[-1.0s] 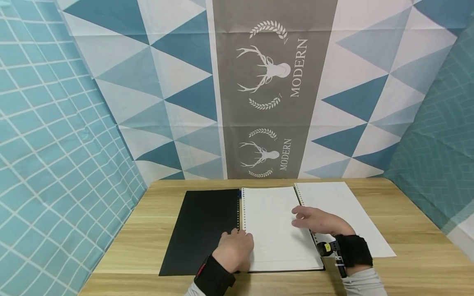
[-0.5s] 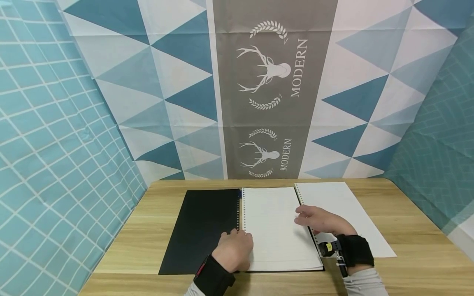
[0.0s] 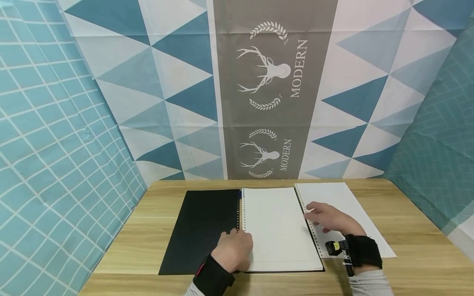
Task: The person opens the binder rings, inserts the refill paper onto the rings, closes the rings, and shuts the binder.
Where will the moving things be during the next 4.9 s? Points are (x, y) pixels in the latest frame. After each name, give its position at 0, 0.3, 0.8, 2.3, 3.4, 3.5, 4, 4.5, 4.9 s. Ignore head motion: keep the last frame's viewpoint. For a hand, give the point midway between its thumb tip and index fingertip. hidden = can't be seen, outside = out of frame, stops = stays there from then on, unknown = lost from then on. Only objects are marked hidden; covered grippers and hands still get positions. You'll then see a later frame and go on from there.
white hole-punched refill paper: (341, 217) (341, 217) (341, 217) (340, 217) (337, 215) (337, 215) (335, 211) (334, 207) (334, 202)
left hand: (241, 256) (251, 244) (268, 215) (294, 246) (301, 268) (301, 269) (300, 269) (294, 257) (287, 247)
right hand: (303, 214) (322, 206) (338, 197) (368, 230) unknown

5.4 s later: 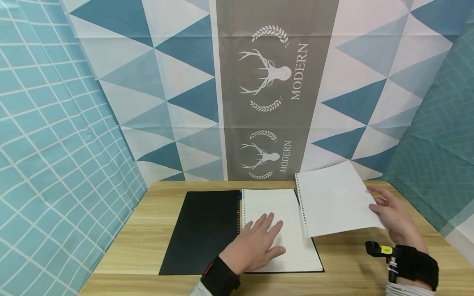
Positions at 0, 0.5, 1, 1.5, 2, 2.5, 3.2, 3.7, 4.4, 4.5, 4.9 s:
white hole-punched refill paper: (335, 198) (329, 197) (317, 195) (311, 194) (302, 194) (297, 193) (284, 196) (282, 198) (279, 200) (278, 201) (273, 204)
left hand: (281, 238) (274, 231) (266, 223) (258, 215) (249, 208) unknown
right hand: (367, 197) (360, 197) (345, 194) (338, 192) (328, 191) (322, 191) (307, 193) unknown

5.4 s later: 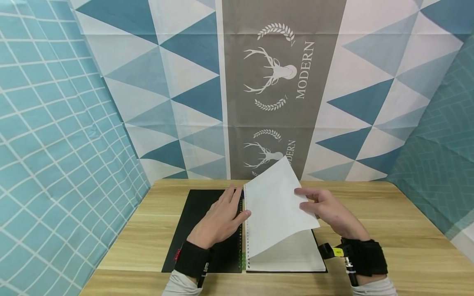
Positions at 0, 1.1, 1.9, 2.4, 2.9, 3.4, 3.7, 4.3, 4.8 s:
white hole-punched refill paper: (276, 206) (276, 207) (274, 210) (274, 212) (274, 214) (275, 217) (276, 221) (277, 225) (280, 224)
right hand: (295, 199) (295, 199) (293, 201) (293, 202) (292, 205) (292, 207) (291, 217) (293, 227) (294, 229)

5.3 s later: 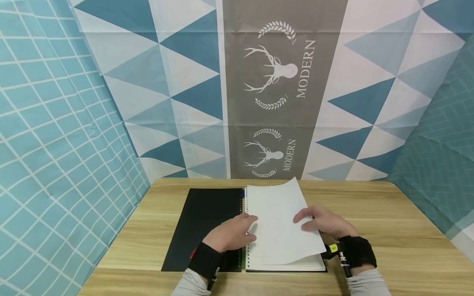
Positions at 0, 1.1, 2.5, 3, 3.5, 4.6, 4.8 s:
left hand: (253, 230) (254, 228) (248, 230) (248, 236) (246, 233) (246, 245) (246, 247)
right hand: (294, 227) (289, 222) (289, 217) (291, 217) (287, 215) (291, 219) (292, 221)

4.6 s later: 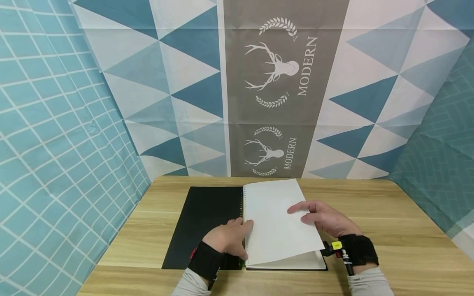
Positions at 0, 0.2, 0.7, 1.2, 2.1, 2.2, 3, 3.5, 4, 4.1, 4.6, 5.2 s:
left hand: (246, 244) (246, 245) (245, 250) (242, 257) (249, 240) (252, 228) (252, 209) (252, 203) (252, 203) (252, 203) (251, 204) (247, 211)
right hand: (291, 218) (293, 220) (293, 220) (294, 221) (295, 222) (294, 223) (296, 225) (296, 225) (296, 224) (296, 224) (300, 229) (302, 229)

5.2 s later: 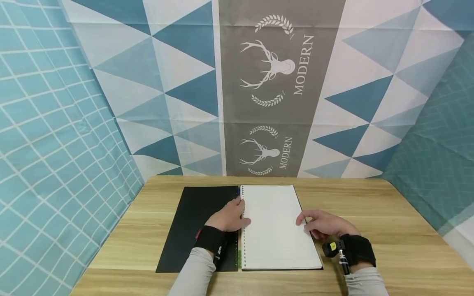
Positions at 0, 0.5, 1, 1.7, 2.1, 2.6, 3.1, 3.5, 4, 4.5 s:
left hand: (243, 211) (239, 225) (237, 224) (238, 226) (238, 226) (236, 233) (233, 238) stops
right hand: (297, 229) (295, 226) (277, 227) (279, 228) (263, 235) (242, 255) (241, 259) stops

